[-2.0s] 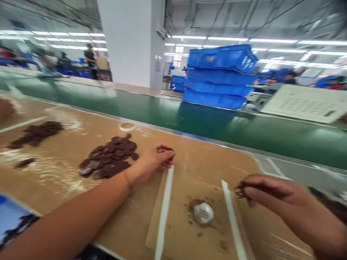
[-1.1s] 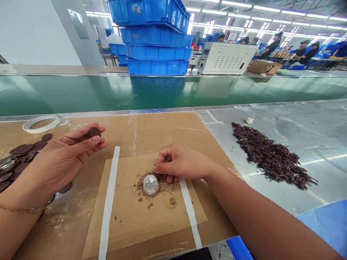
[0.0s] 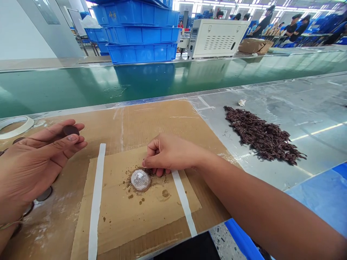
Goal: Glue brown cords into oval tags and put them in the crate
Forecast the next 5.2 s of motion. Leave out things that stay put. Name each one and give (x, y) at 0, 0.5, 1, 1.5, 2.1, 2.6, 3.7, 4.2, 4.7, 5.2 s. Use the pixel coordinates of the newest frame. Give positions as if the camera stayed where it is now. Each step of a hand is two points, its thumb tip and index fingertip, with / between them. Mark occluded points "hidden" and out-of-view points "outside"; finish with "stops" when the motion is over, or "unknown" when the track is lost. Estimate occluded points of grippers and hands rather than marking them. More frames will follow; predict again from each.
brown oval tag: (70, 131) (71, 132) (72, 131) (72, 131) (74, 134) (104, 161) (103, 164) (96, 169) (89, 178) (94, 177)
brown cord piece: (150, 170) (152, 171) (151, 173) (152, 174) (157, 146) (144, 141) (105, 163) (100, 168) (97, 174) (100, 173)
left hand: (80, 138)/(77, 126) (79, 137)/(75, 124) (80, 137)/(76, 123) (79, 138)/(76, 122) (85, 137)/(82, 125) (111, 172)/(107, 144) (108, 178)/(110, 149) (103, 173)/(107, 151) (109, 167)/(103, 161) (115, 169)/(109, 162)
right hand: (144, 167)/(151, 170) (150, 165)/(156, 166) (148, 169)/(156, 171) (150, 171)/(155, 171) (153, 139)/(158, 142) (139, 133)/(147, 138) (110, 160)/(109, 160) (100, 167)/(106, 178) (84, 173)/(114, 183) (79, 172)/(115, 179)

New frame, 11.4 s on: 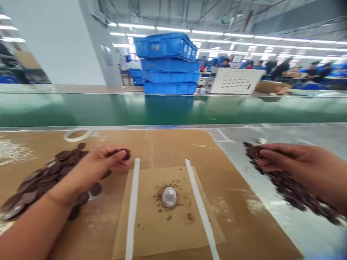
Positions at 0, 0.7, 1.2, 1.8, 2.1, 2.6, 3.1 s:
brown cord piece: (256, 152) (186, 158) (178, 182) (176, 190) stops
left hand: (128, 153)/(127, 153) (131, 153)/(129, 154) (127, 152)/(118, 152) (128, 151)/(124, 150) stops
right hand: (254, 152)/(251, 151) (184, 157)/(188, 159) (178, 181)/(180, 181) (174, 189)/(178, 188) stops

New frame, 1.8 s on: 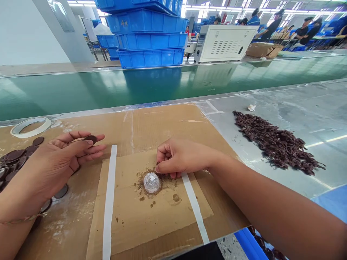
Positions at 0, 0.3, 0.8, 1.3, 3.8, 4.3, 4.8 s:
brown oval tag: (90, 140) (90, 140) (89, 140) (89, 140) hidden (97, 160) (98, 157)
left hand: (97, 139)/(93, 137) (97, 142)/(88, 139) (96, 140)/(89, 137) (97, 141)/(89, 136) (92, 141)/(105, 149) (84, 174)/(115, 141) (107, 172)/(103, 139)

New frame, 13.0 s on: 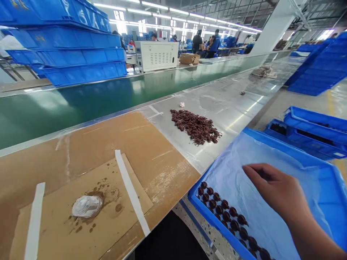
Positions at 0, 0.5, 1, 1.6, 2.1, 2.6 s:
brown oval tag: hidden hidden outside outside (0, 191) outside
brown cord piece: hidden hidden (156, 117) (59, 153) (81, 173) (96, 191)
right hand: (244, 168)/(245, 172) (178, 128)/(182, 132) (156, 119)/(155, 118) (54, 156)/(68, 153) (70, 174)/(89, 173) (94, 187)/(101, 185)

